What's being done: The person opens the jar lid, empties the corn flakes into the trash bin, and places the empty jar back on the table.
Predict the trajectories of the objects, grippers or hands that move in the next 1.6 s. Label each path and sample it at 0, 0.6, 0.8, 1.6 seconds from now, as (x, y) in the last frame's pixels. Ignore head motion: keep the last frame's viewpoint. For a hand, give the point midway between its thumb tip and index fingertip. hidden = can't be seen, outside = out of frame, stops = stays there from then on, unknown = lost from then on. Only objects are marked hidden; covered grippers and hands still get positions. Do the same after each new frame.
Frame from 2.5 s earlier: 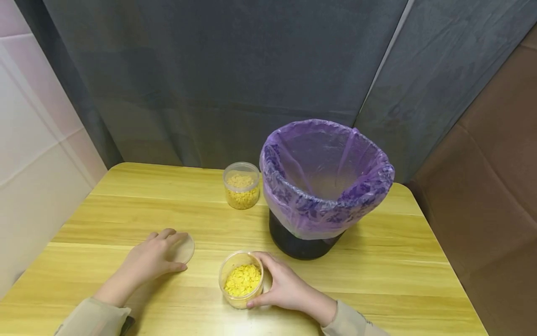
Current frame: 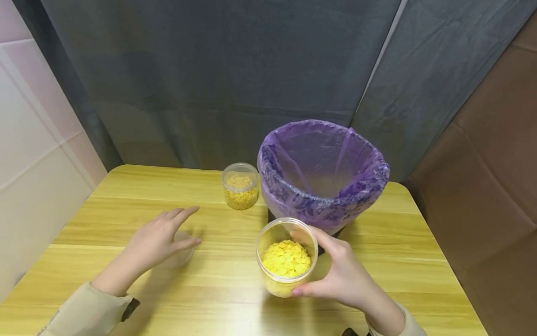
clear plastic jar: (287, 258) (321, 243) (332, 238) (368, 214)
left hand: (191, 223) (213, 207) (221, 200) (250, 175)
right hand: (281, 256) (314, 243) (324, 238) (359, 212)

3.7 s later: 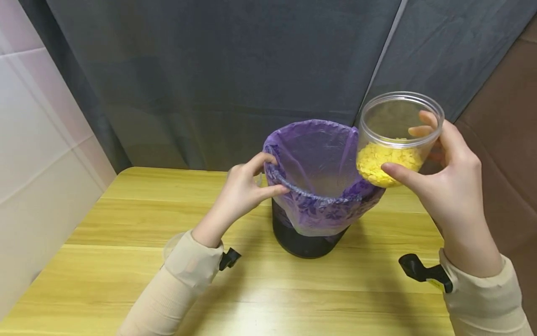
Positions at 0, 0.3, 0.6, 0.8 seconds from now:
clear plastic jar: (399, 139) (398, 130) (393, 125) (392, 123)
right hand: (386, 142) (386, 133) (384, 128) (381, 127)

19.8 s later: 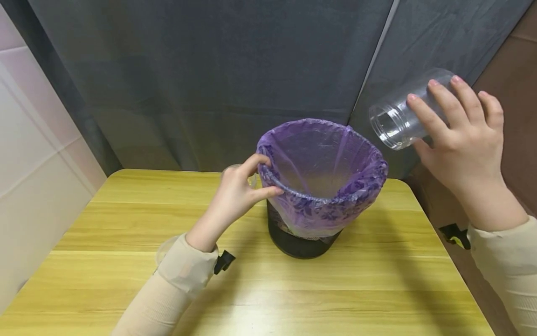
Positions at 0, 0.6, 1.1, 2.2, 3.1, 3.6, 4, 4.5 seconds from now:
clear plastic jar: (413, 110) (427, 117) (431, 122) (430, 146) (414, 172) (407, 185) (400, 196) (391, 206)
right hand: (403, 116) (417, 120) (421, 127) (418, 148) (402, 173) (397, 185) (390, 195) (384, 203)

